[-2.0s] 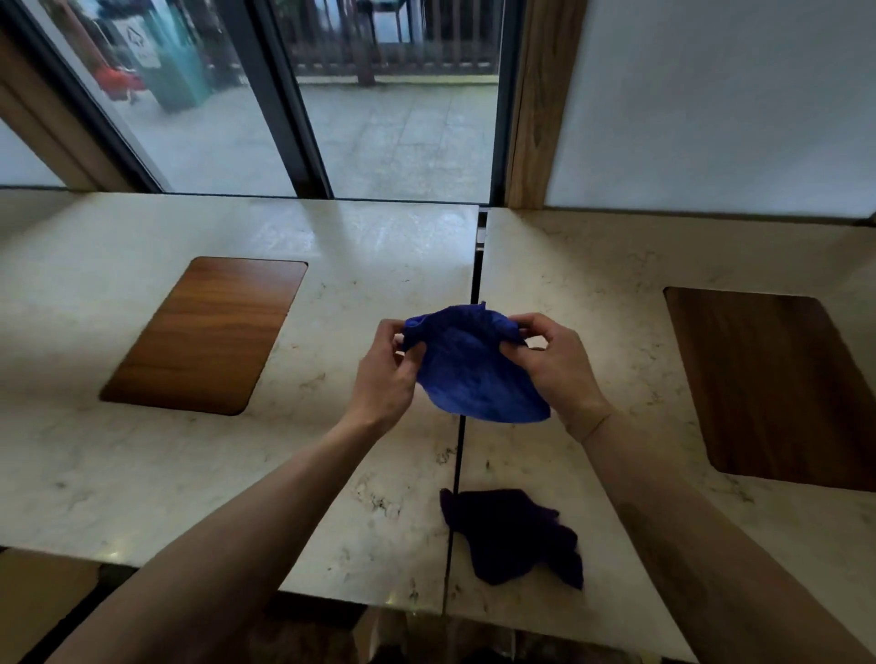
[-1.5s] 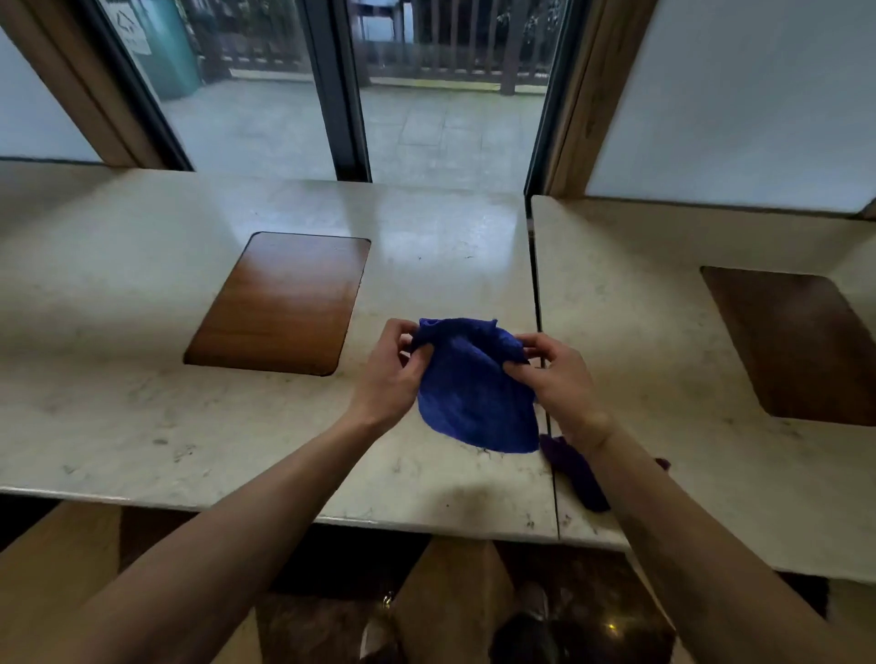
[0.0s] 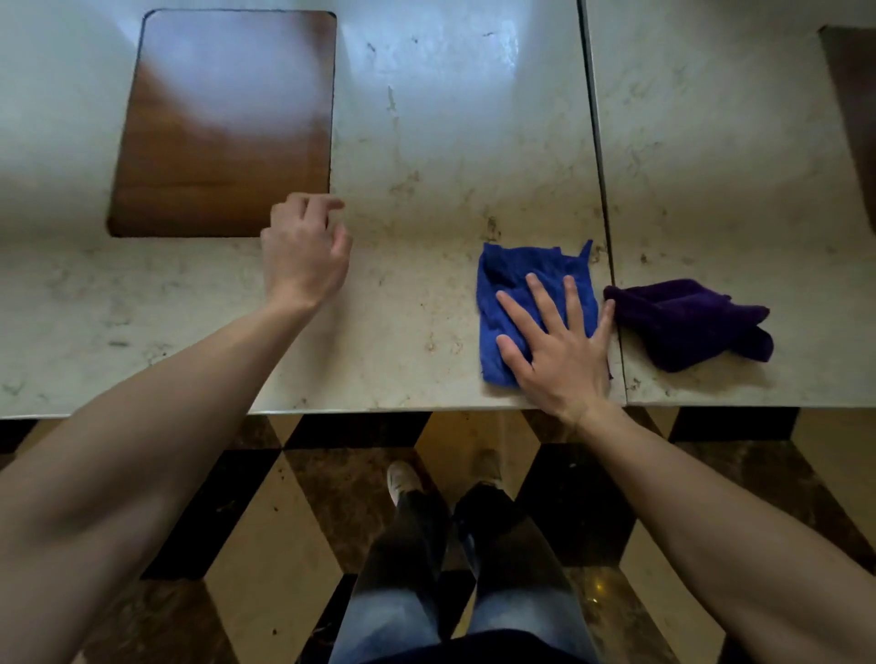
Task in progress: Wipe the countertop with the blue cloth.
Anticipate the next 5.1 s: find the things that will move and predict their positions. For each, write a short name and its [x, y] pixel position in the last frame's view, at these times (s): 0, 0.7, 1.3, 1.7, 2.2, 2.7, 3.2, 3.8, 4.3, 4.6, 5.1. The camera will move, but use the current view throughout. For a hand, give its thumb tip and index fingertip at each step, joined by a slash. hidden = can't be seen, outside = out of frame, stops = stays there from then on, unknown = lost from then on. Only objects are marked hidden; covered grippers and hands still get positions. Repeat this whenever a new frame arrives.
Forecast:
blue cloth: [535, 312] [531, 95] outside outside [464, 243] [402, 271] outside outside [353, 342] [301, 300] [339, 32]
left hand: [340, 222]/[335, 205] [358, 182]/[346, 149] [357, 181]/[347, 134] [355, 176]/[344, 140] [354, 170]/[348, 137] [350, 171]/[344, 136] [278, 87]/[271, 51] [278, 88]/[269, 47] [269, 88]/[271, 59] [245, 95]/[263, 63] [231, 106]/[248, 66]
right hand: [504, 331]/[508, 287] [496, 117]/[512, 85] outside outside [417, 276]/[444, 231] [344, 284]/[375, 242] outside [316, 8]/outside [304, 358]/[336, 318] [257, 291]/[291, 253] [297, 29]/outside

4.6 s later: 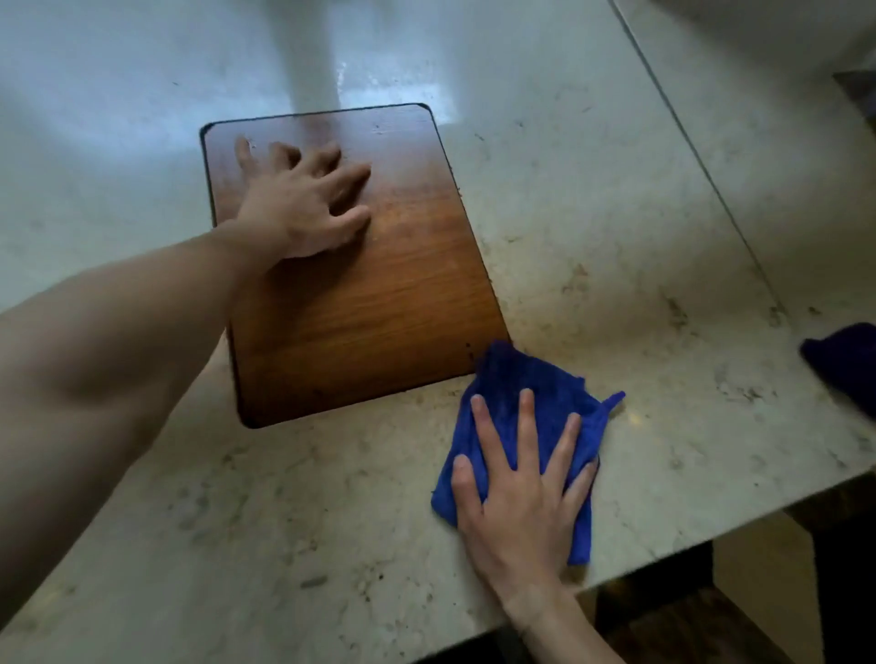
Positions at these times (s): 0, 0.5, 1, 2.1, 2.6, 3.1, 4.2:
blue cloth: [523, 445] [431, 122] [349, 20] [381, 500] [339, 104] [233, 23] [208, 502]
left hand: [367, 210]/[362, 167] [341, 223]/[343, 172] [339, 217]/[339, 166] [126, 255]/[105, 206] [130, 269]/[111, 218] [131, 268]/[110, 214] [118, 259]/[107, 211]
right hand: [457, 446]/[480, 387] [383, 124]/[391, 86] [315, 37]/[307, 3] [333, 489]/[355, 427] [295, 69]/[309, 41] [193, 24]/[186, 5] [140, 499]/[166, 431]

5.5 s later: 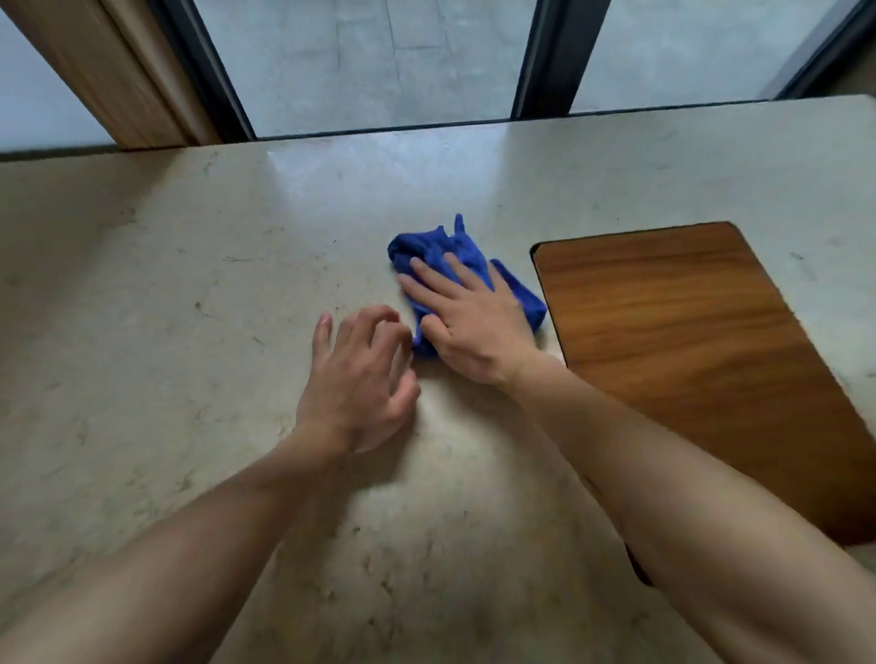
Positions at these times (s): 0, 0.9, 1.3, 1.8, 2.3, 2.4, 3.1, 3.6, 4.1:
blue cloth: [458, 285] outside [423, 300] [351, 159] [346, 434] [389, 598] outside [275, 265] [225, 184]
left hand: [406, 374]/[399, 346] [224, 432]/[215, 377] [228, 434]/[219, 366] [233, 439]/[220, 368] [226, 421]/[218, 356] [223, 428]/[218, 365] [61, 488]/[69, 406] [76, 499]/[79, 419] [80, 493]/[72, 411]
right hand: [429, 310]/[404, 272] outside/[407, 652] [373, 300]/[374, 257] [315, 168]/[299, 152] [308, 477]/[312, 397] [323, 640]/[355, 531] outside/[220, 626] [223, 267]/[235, 224] [182, 197]/[182, 172]

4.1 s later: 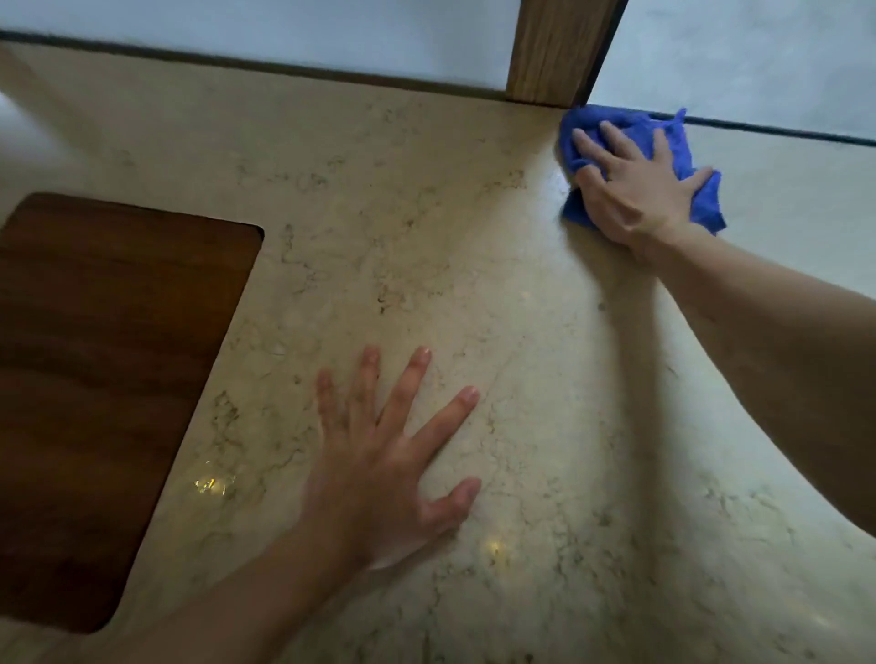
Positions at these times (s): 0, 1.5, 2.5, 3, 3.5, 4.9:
blue cloth: [635, 167] [526, 406] [449, 301] outside outside [227, 644]
left hand: [470, 477]/[463, 385] [388, 391]/[404, 335] [358, 367]/[347, 315] [277, 400]/[287, 350] [203, 345]/[219, 291] [207, 339]/[223, 286]
right hand: [585, 171]/[574, 140] [469, 378]/[488, 325] [405, 305]/[384, 265] outside outside/[265, 601] [178, 656]/[181, 565]

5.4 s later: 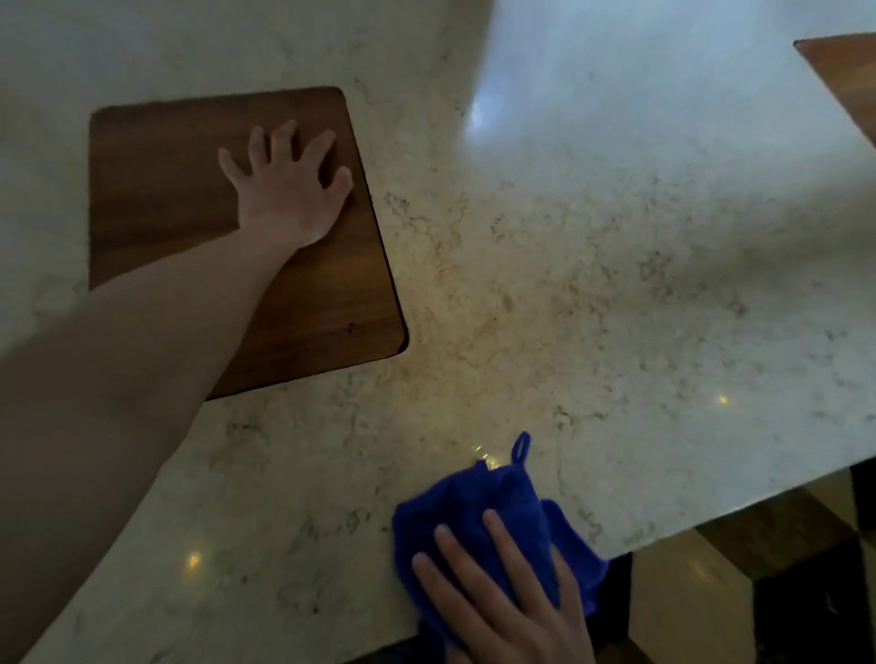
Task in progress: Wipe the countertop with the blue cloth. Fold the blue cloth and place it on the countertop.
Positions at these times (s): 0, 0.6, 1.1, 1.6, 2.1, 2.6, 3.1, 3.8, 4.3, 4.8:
blue cloth: [487, 553] [450, 339] [527, 435] [650, 515] [631, 501] outside outside outside outside outside
left hand: [344, 170]/[323, 140] [338, 169]/[320, 138] [397, 334]/[362, 292] [642, 608]/[630, 523] [606, 586]/[597, 522] outside outside outside outside outside
right hand: [446, 604]/[424, 546] [406, 350]/[391, 307] [490, 484]/[443, 432] [622, 587]/[587, 483] [695, 583]/[664, 516] outside outside outside outside outside

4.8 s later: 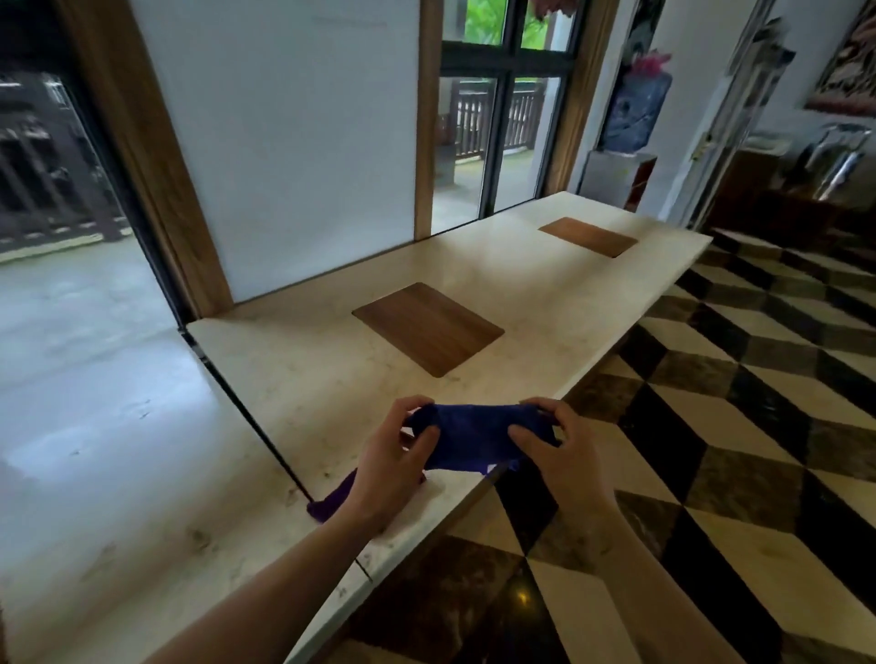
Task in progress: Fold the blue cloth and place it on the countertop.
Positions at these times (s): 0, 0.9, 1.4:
blue cloth: [479, 437] [325, 407] [324, 434]
left hand: [425, 423]/[430, 401] [293, 412]/[284, 407] [291, 441]/[278, 438]
right hand: [509, 424]/[519, 402] [334, 376]/[337, 369] [330, 408]/[331, 399]

